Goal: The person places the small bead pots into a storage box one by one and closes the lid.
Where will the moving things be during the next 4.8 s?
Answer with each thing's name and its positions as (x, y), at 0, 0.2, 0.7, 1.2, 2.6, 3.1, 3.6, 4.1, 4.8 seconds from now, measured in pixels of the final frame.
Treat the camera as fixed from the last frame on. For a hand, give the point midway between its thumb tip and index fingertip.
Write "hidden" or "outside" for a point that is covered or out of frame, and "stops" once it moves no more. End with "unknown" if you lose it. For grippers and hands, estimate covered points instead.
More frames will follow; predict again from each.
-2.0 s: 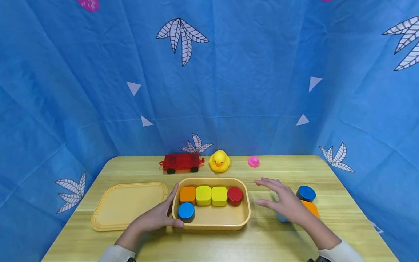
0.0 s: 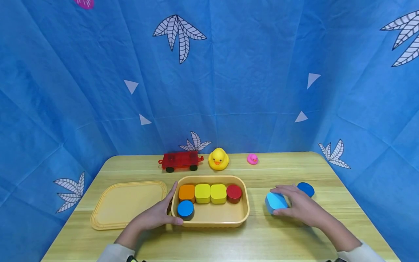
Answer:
light blue square bead pot: (276, 203) (271, 199) (249, 192) (224, 197) (203, 207) stops
right hand: (271, 200) (266, 197) (246, 191) (220, 197) (200, 207) (204, 206) (219, 199) (234, 193) (269, 184)

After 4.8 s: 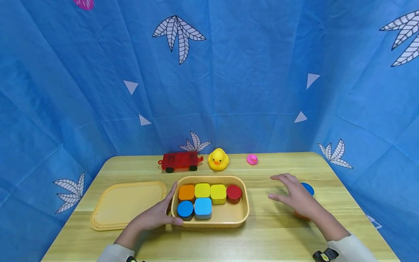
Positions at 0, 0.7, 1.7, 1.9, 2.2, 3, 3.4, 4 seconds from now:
blue round bead pot: (308, 188) (303, 190) (300, 185) (293, 181) (277, 181) (230, 196) (223, 201) (221, 209)
right hand: (269, 184) (294, 184) (291, 181) (284, 177) (267, 177) (225, 194) (219, 200) (217, 208)

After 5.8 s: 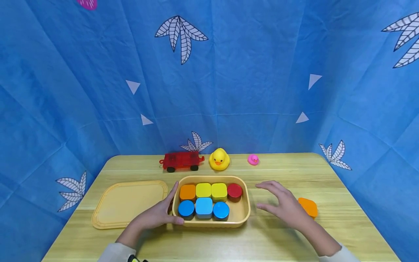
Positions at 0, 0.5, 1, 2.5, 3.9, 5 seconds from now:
orange square bead pot: (309, 207) (309, 207) (304, 209) (241, 200) (235, 208) (239, 205)
right hand: (256, 194) (295, 198) (299, 205) (237, 198) (234, 209) (234, 192)

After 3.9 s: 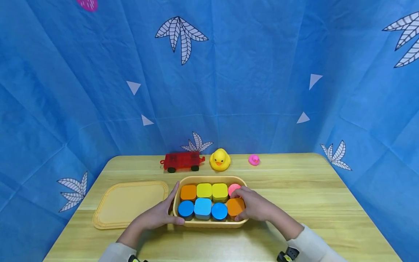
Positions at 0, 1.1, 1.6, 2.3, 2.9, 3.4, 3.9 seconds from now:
left hand: (185, 197) (185, 197) (185, 198) (149, 198) (109, 209) stops
right hand: (234, 209) (235, 192) (212, 180) (173, 172) (161, 163) (165, 162) (161, 178)

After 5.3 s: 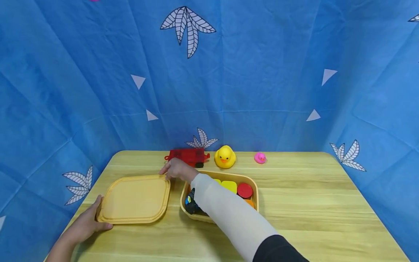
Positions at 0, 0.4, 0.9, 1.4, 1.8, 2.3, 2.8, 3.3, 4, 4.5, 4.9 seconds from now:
yellow storage box lid: (135, 199) (134, 199) (138, 193) (162, 190) (190, 188) (214, 182) (219, 178) (219, 176) (218, 185) (219, 189) (219, 191)
left hand: (111, 206) (110, 206) (110, 201) (134, 193) (165, 192) (186, 184) (182, 174) (182, 176) (183, 175) (185, 178) (187, 181)
right hand: (166, 177) (166, 176) (171, 170) (197, 168) (225, 168) (251, 173) (257, 177) (258, 179) (256, 181) (257, 182) (254, 187)

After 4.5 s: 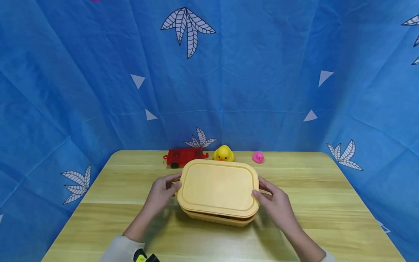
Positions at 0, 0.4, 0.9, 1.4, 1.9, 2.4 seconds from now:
left hand: (184, 177) (186, 181) (188, 183) stops
right hand: (255, 181) (253, 186) (253, 189) stops

